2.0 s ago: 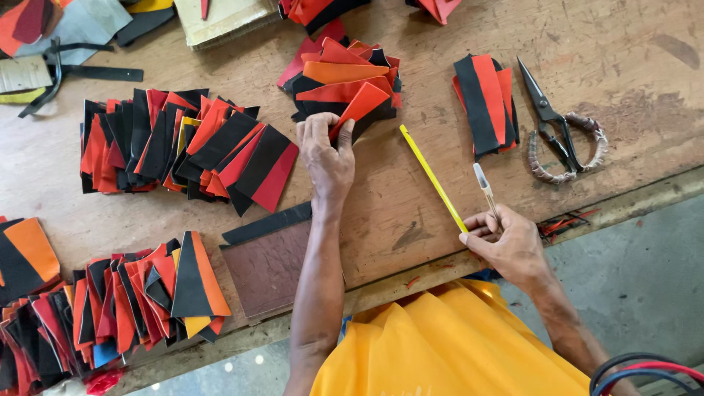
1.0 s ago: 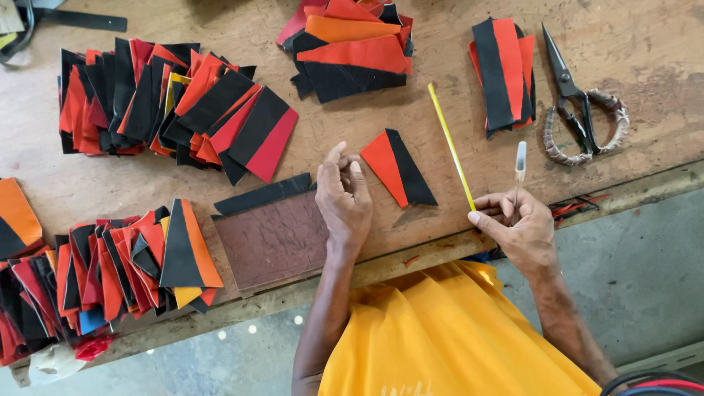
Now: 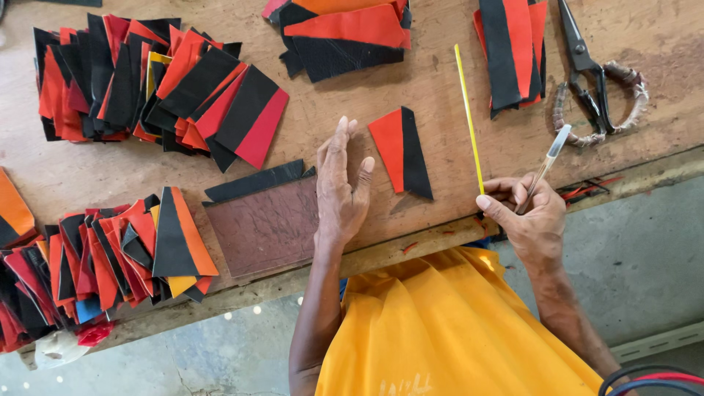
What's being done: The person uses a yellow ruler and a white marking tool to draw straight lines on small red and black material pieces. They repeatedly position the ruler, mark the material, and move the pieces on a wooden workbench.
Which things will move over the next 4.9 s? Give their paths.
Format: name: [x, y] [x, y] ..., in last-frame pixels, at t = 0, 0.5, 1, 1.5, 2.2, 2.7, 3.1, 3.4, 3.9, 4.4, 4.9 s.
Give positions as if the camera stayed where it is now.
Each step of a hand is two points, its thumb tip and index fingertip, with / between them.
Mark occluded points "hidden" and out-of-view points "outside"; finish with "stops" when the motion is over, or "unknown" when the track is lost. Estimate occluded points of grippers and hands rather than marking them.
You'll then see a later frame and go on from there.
yellow ruler: [470, 121] [469, 120] [432, 145] [417, 161] [414, 168] [416, 168] [458, 147] [482, 147] [427, 181] stops
white marking pen: [546, 165] [544, 166] [490, 200] [458, 210] [482, 207] [486, 200] [559, 192] [579, 197] [500, 216] [497, 209] [496, 208]
left hand: [371, 160]/[345, 120] [403, 206]/[373, 123] [398, 180]/[358, 120] [391, 181]/[367, 129] [383, 172]/[361, 130] [380, 172]/[358, 133] [424, 169]/[372, 120] [399, 183]/[402, 115] [420, 172]/[408, 136] [426, 175]/[419, 136] [423, 173]/[420, 139]
right hand: [485, 200]/[516, 200] [483, 199]/[516, 203] [452, 218]/[482, 228] [433, 228]/[450, 214] [441, 233]/[471, 236] [443, 230]/[471, 232] [482, 216]/[514, 219] [501, 218]/[534, 223] [450, 245]/[475, 247] [454, 240]/[481, 243] [452, 240]/[482, 243]

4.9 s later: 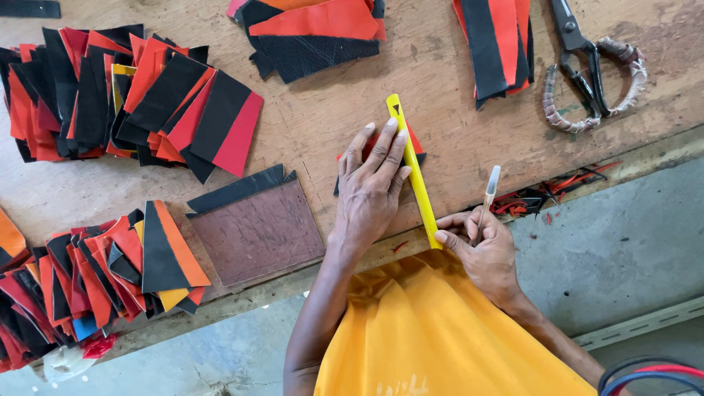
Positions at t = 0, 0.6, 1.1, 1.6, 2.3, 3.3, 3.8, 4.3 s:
white marking pen: [487, 199] [486, 200] [491, 197] [491, 197] [491, 196] [538, 192] [465, 167] [453, 160]
right hand: [442, 234]/[472, 236] [443, 235]/[471, 236] [446, 234]/[475, 233] [445, 233]/[473, 234] [444, 232]/[472, 233] [510, 210]/[506, 233] [430, 152]/[428, 141] [417, 145]/[415, 138]

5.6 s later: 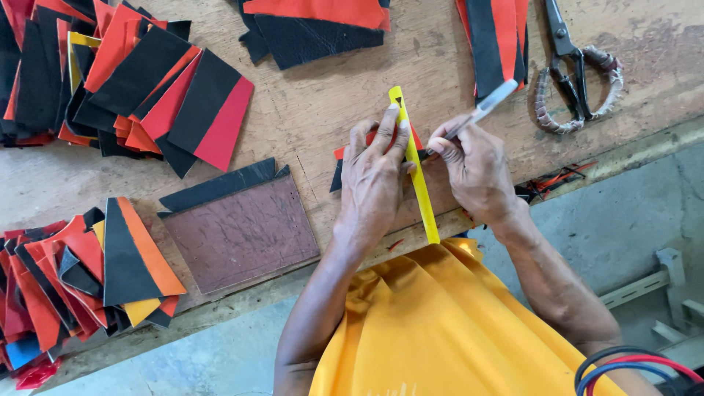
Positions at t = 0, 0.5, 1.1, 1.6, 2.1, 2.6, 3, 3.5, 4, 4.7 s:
yellow ruler: [415, 165] [413, 165] [419, 164] [490, 105] [482, 104] [483, 97] [470, 102] [471, 103] [447, 153] [416, 183]
white marking pen: [471, 119] [430, 46] [444, 212] [530, 166] [523, 173] [528, 171] [522, 169] [524, 172] [487, 204] [448, 232]
red and black leather piece: [381, 152] [379, 151] [396, 150] [394, 176] [396, 172] [398, 163] [392, 168] [392, 168] [397, 164] [404, 160]
left hand: [406, 170]/[403, 120] [408, 166]/[402, 118] [419, 172]/[387, 105] [403, 179]/[334, 115] [385, 171]/[360, 150] [373, 178]/[354, 140] [274, 168]/[251, 140] [351, 175]/[333, 144] [405, 198]/[372, 125] [400, 169]/[404, 140]
right hand: [433, 138]/[438, 136] [407, 78]/[418, 82] [442, 234]/[447, 233] [501, 181]/[499, 187] [494, 183]/[491, 185] [497, 180]/[492, 180] [492, 181]/[487, 177] [493, 181]/[487, 179] [471, 232]/[466, 233] [438, 253]/[430, 252]

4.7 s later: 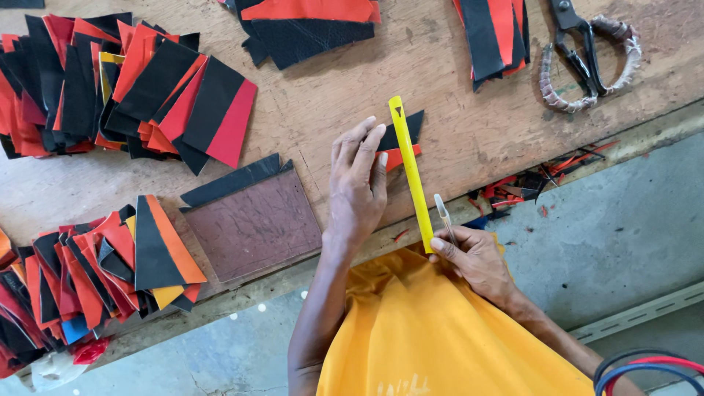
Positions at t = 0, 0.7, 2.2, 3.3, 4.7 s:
white marking pen: [447, 222] [450, 226] [457, 215] [453, 208] [499, 149]
left hand: [381, 156]/[380, 127] [360, 153]/[334, 111] [358, 152]/[341, 127] [416, 168]/[404, 119] [418, 164]/[402, 119]
right hand: [436, 243]/[430, 243] [439, 246]/[433, 247] [448, 237]/[442, 233] [444, 234]/[440, 240] [459, 138]/[456, 129]

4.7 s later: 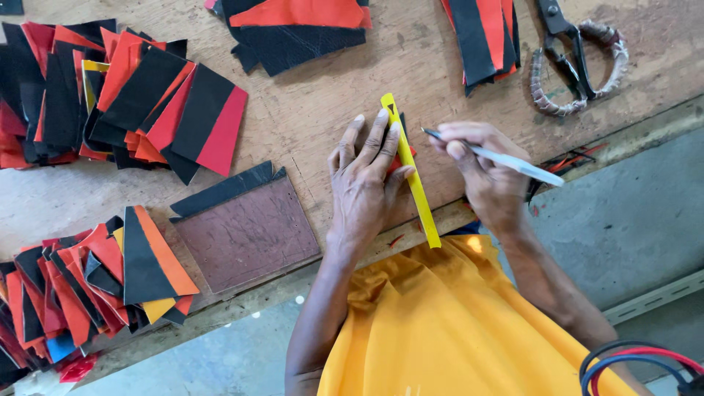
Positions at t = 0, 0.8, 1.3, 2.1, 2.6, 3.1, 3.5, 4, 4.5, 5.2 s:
yellow ruler: [410, 171] [405, 169] [406, 168] [405, 165] [405, 165] [405, 166] [406, 167] [467, 102] [456, 91] [458, 89]
white marking pen: [494, 157] [452, 139] [467, 125] [428, 82] [450, 76] [458, 111] [493, 156] [496, 169] [500, 130] [505, 126]
left hand: [411, 171]/[394, 125] [399, 168]/[389, 122] [404, 170]/[390, 123] [402, 169]/[389, 122] [406, 168]/[390, 123] [406, 168]/[389, 122] [406, 170]/[390, 125] [330, 146]/[313, 115] [282, 162]/[278, 137] [385, 178]/[353, 141]
right hand: [453, 146]/[450, 136] [413, 129]/[414, 124] [424, 139]/[430, 137] [404, 113]/[410, 116] [410, 104]/[418, 106] [415, 112]/[415, 108] [446, 157]/[440, 163] [481, 191]/[481, 193] [488, 154]/[488, 166] [487, 155]/[486, 165]

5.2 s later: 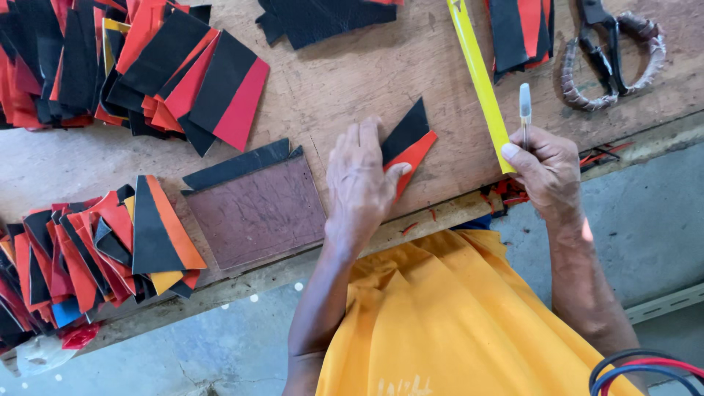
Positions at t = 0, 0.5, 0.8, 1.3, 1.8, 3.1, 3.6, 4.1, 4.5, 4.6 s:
yellow ruler: [481, 79] [482, 83] [496, 72] [544, 73] [496, 78] [512, 50] [509, 53] [452, 134] [429, 168] [430, 168]
white marking pen: [526, 119] [524, 122] [537, 123] [564, 170] [515, 147] [534, 102] [542, 98] [487, 187] [460, 209] [460, 210]
red and black leather piece: [398, 150] [411, 152] [407, 143] [505, 41] [535, 24] stops
red and textured black leather piece: [332, 11] [332, 11] [332, 11] [332, 11] [356, 8] [383, 133] [383, 133] [398, 134] [392, 136] [392, 136]
left hand: [401, 163]/[373, 124] [397, 145]/[389, 127] [390, 137]/[383, 117] [477, 48]/[457, 7] [373, 32]/outside [270, 100]/[294, 81] [345, 115]/[336, 95] [419, 143]/[414, 99] [419, 152]/[411, 115] [420, 153]/[415, 115]
right hand: [505, 147]/[503, 157] [506, 149]/[505, 160] [513, 148]/[509, 159] [532, 183]/[526, 180] [498, 158]/[499, 171] [505, 135]/[496, 141] [508, 132]/[499, 134] [475, 207]/[472, 220] [451, 227]/[447, 239] [452, 227]/[447, 237]

